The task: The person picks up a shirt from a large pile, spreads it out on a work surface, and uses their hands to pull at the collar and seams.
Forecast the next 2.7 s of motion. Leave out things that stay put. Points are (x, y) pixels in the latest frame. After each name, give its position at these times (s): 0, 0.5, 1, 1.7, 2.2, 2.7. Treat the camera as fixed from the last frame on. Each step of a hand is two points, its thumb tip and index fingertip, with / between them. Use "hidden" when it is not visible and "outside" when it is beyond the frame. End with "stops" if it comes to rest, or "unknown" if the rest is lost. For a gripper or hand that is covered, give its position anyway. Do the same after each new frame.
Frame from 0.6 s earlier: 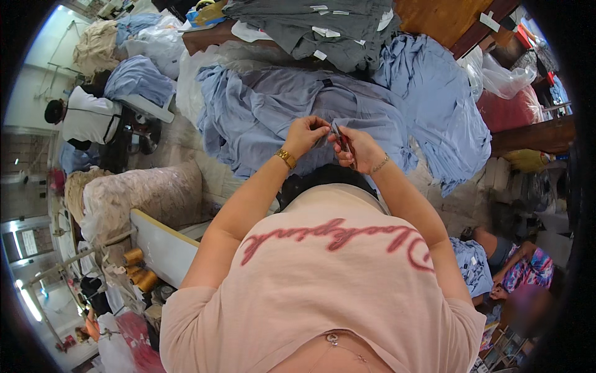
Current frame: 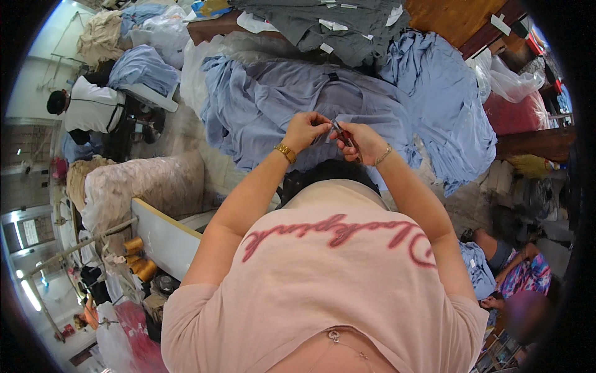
left hand: (329, 126)/(327, 124) (329, 127)/(328, 125) (328, 133)/(326, 130) (334, 129)/(333, 128) (333, 120)/(345, 115) (335, 128)/(334, 124)
right hand: (341, 123)/(335, 138) (339, 120)/(335, 135) (344, 129)/(343, 121) (341, 129)/(336, 121) (346, 135)/(346, 132) (348, 136)/(349, 133)

